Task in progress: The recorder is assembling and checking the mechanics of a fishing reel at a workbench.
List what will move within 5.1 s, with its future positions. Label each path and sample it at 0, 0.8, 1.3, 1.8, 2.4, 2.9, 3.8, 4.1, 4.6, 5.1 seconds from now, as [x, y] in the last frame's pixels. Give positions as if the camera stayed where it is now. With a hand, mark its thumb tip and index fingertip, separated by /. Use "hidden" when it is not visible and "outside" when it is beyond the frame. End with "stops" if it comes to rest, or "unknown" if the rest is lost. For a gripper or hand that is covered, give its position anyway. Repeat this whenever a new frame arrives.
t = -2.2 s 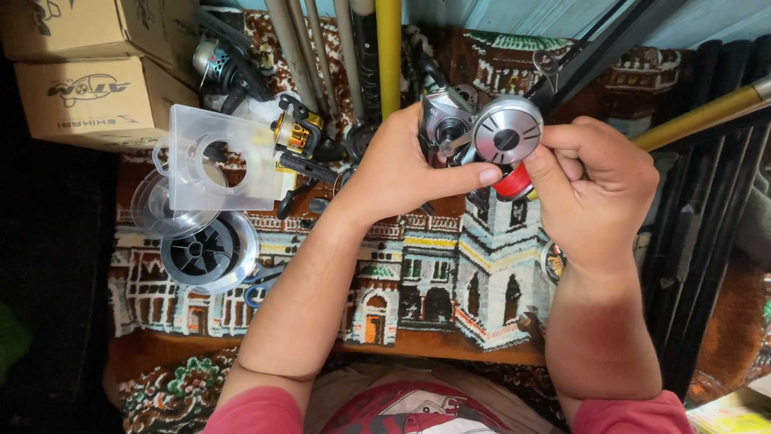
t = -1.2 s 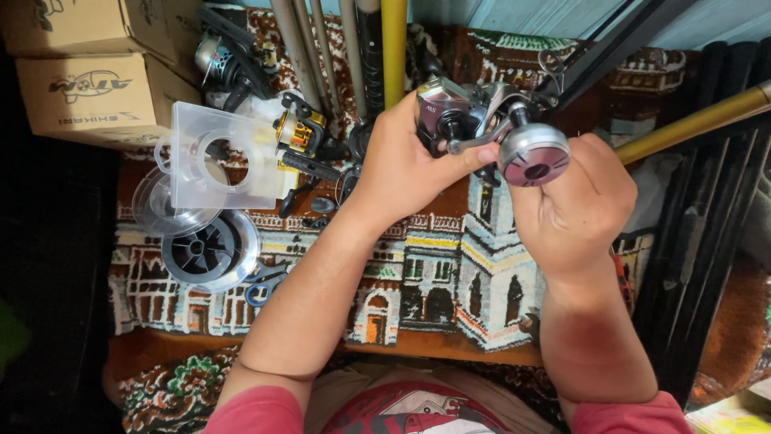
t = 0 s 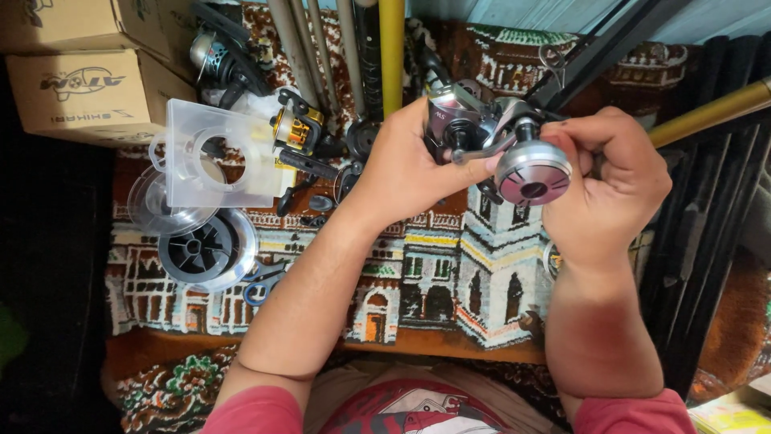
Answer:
silver spinning reel with red line: [484, 135] [490, 150] [492, 147] [481, 126] [499, 153] [524, 132] [530, 128] [525, 125] [518, 125] [522, 134]
left hand: [496, 165]/[478, 133] [503, 180]/[488, 152] [478, 165]/[482, 143] [474, 141]/[472, 116] [498, 187]/[489, 109] [402, 103]/[494, 94] [521, 218]/[519, 108] [519, 200]/[522, 108] [514, 197]/[515, 104] [512, 206]/[502, 106]
right hand: [547, 128]/[557, 139] [532, 163]/[547, 150] [533, 144]/[553, 158] [509, 147]/[517, 142] [562, 125]/[568, 131] [622, 114]/[617, 117] [627, 170]/[623, 163] [615, 162]/[617, 157] [602, 148]/[603, 153] [585, 134]/[587, 139]

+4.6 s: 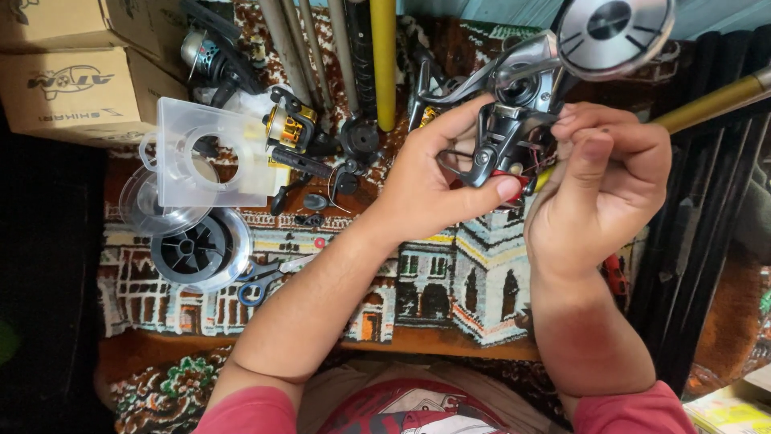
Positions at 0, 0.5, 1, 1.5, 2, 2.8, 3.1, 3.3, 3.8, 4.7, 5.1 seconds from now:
silver spinning reel with red line: [512, 121] [515, 130] [505, 119] [488, 104] [487, 105] [485, 97] [471, 85] [469, 77] [470, 77] [482, 96] [491, 106]
left hand: [508, 193]/[508, 100] [506, 202]/[496, 101] [503, 188]/[484, 94] [496, 171]/[461, 78] [495, 167]/[456, 75] [473, 152]/[459, 72] [423, 111]/[463, 76] [418, 105]/[458, 93] [445, 118]/[449, 60] [483, 133]/[475, 71] [492, 161]/[470, 83]
right hand: [595, 142]/[596, 147] [578, 129]/[580, 134] [609, 132]/[599, 126] [605, 123]/[601, 123] [605, 119]/[603, 109] [630, 118]/[615, 120] [582, 118]/[591, 129] [528, 131]/[541, 148] [467, 149]/[477, 152] [525, 144]/[527, 148] [535, 135]/[540, 139]

